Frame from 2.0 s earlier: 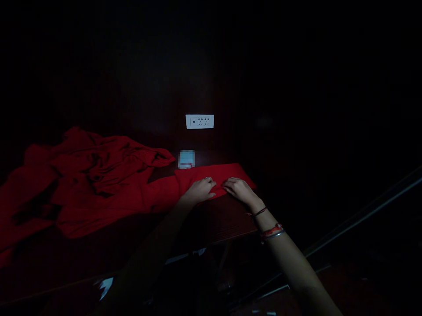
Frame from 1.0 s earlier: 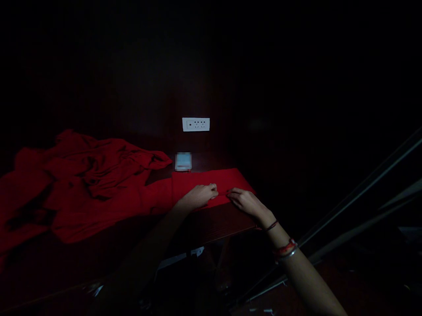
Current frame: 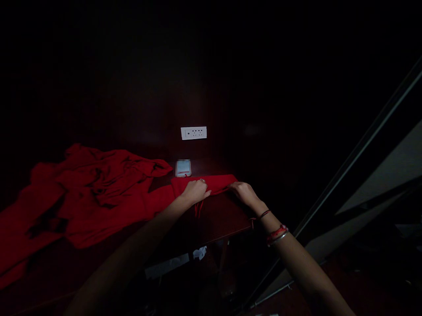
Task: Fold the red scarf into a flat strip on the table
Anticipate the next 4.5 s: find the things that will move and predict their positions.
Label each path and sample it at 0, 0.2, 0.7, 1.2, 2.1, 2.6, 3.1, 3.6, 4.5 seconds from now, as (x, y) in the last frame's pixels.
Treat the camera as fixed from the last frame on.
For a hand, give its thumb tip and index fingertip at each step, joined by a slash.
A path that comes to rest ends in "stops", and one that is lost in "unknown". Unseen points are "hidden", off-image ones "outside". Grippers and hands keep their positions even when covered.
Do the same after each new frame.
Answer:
red scarf: (159, 199) (159, 197) (153, 190) (150, 185) (146, 171) (146, 180) (160, 203) (161, 201) (160, 199)
left hand: (208, 190)/(203, 190) (205, 185)/(203, 187) (200, 182)/(200, 183) (192, 183)/(197, 180) (192, 161)/(194, 163) (200, 162)/(203, 163) (221, 204)/(220, 203) (213, 188)/(208, 179) (207, 203)/(207, 187)
right hand: (232, 189)/(228, 189) (234, 180)/(230, 178) (234, 177)/(234, 177) (231, 181)/(230, 180) (228, 161)/(230, 164) (237, 157)/(234, 156) (249, 201)/(247, 198) (223, 186)/(226, 179) (211, 187)/(213, 179)

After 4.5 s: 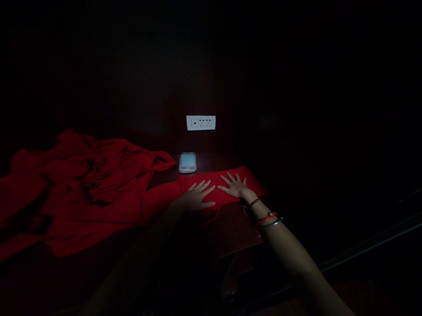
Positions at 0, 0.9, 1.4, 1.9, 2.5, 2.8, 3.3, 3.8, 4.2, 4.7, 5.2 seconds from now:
red scarf: (162, 197) (160, 197) (157, 200) (169, 203) (142, 199) (142, 197) (138, 199) (142, 199) (144, 199) stops
left hand: (214, 205)/(214, 186) (210, 199)/(210, 184) (211, 205)/(215, 191) (170, 195)/(169, 184) (179, 217)/(186, 202) (164, 210)/(180, 201) (174, 204)/(175, 201) (178, 207)/(180, 205) (179, 209)/(179, 208) (182, 207)/(186, 209) (188, 211)/(187, 211)
right hand: (219, 186)/(222, 177) (219, 186)/(223, 176) (225, 207)/(218, 195) (194, 189)/(196, 175) (192, 198)/(189, 184) (192, 211)/(186, 198) (194, 197)/(192, 199) (200, 198)/(200, 199) (207, 202)/(204, 200) (209, 198)/(207, 200) (216, 199)/(213, 201)

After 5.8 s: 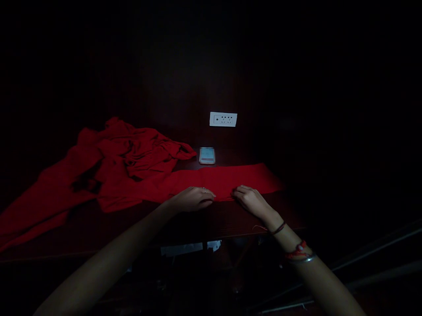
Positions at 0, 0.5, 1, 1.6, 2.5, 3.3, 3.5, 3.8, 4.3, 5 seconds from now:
red scarf: (171, 184) (170, 185) (170, 185) (170, 180) (176, 183) (174, 178) (174, 178) (171, 179) (175, 175) (177, 176)
left hand: (211, 202)/(215, 201) (209, 195)/(210, 196) (208, 202)/(213, 204) (209, 191)/(206, 175) (213, 196)/(215, 199) (209, 183)/(205, 173) (210, 183)/(205, 172) (207, 180)/(204, 170) (207, 191)/(209, 177) (206, 191)/(219, 188)
right hand: (234, 196)/(232, 197) (232, 193)/(231, 194) (236, 195)/(233, 198) (238, 195)/(234, 197) (228, 186)/(227, 176) (230, 175)/(229, 167) (222, 179)/(221, 170) (223, 176)/(226, 168) (231, 188)/(225, 176) (231, 190)/(228, 190)

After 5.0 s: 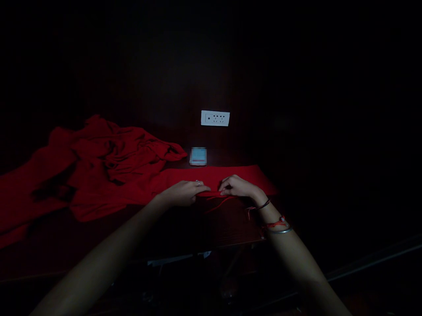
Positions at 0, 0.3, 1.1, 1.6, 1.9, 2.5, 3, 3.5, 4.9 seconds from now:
left hand: (196, 196)/(209, 192) (204, 191)/(205, 192) (203, 193)/(210, 197) (204, 197)/(212, 195) (204, 196)/(211, 199) (214, 193)/(217, 182) (217, 203)/(212, 183) (202, 202)/(212, 196) (203, 201)/(208, 201)
right hand: (222, 194)/(219, 195) (224, 198)/(219, 194) (231, 197)/(229, 199) (232, 198)/(229, 198) (232, 197)/(232, 199) (232, 188)/(228, 182) (223, 194)/(227, 180) (231, 206)/(226, 201) (233, 203)/(228, 200)

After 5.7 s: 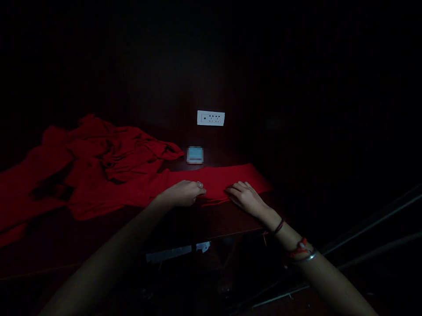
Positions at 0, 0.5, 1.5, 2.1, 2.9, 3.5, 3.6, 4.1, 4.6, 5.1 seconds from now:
red scarf: (162, 182) (159, 182) (174, 180) (154, 177) (152, 186) (163, 185) (166, 190) (168, 205) (166, 193) (156, 176)
left hand: (195, 197)/(202, 197) (202, 198)/(202, 183) (165, 188)/(170, 184) (51, 167)/(62, 162) (110, 188)/(102, 178) (152, 195)/(155, 189) (150, 209)/(158, 201) (173, 196)/(176, 188) (177, 182)/(183, 176) (191, 185)/(194, 177)
right hand: (229, 196)/(225, 193) (227, 197)/(224, 195) (189, 192)/(188, 191) (197, 179)/(196, 181) (198, 185)/(194, 187) (196, 188)/(190, 189) (194, 197)/(188, 198) (194, 195)/(193, 181) (200, 178)/(201, 168) (209, 192)/(203, 183)

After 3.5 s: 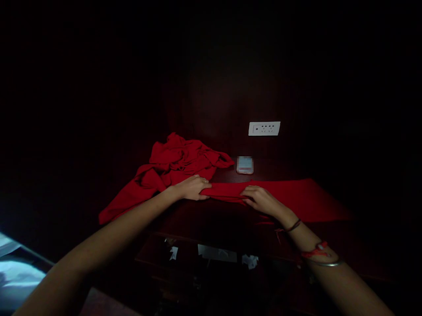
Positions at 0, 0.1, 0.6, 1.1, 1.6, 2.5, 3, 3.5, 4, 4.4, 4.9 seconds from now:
red scarf: (216, 190) (219, 195) (219, 209) (217, 198) (211, 181) (212, 186) stops
left hand: (208, 197)/(210, 192) (206, 208)/(212, 203) (224, 202)/(226, 195) (227, 190)/(233, 185) (240, 194)/(243, 187) (246, 197)/(245, 197) (244, 202)/(247, 203) (250, 203)/(252, 192) (242, 202)/(248, 202) (245, 200)/(247, 200) (249, 201)/(248, 200)
right hand: (245, 199)/(239, 199) (243, 207)/(237, 207) (242, 205)/(241, 191) (250, 189)/(251, 179) (259, 205)/(252, 195) (260, 197)/(257, 198) (264, 204)/(260, 207) (261, 203)/(257, 185) (265, 212)/(259, 201) (258, 201)/(256, 202) (260, 200)/(257, 201)

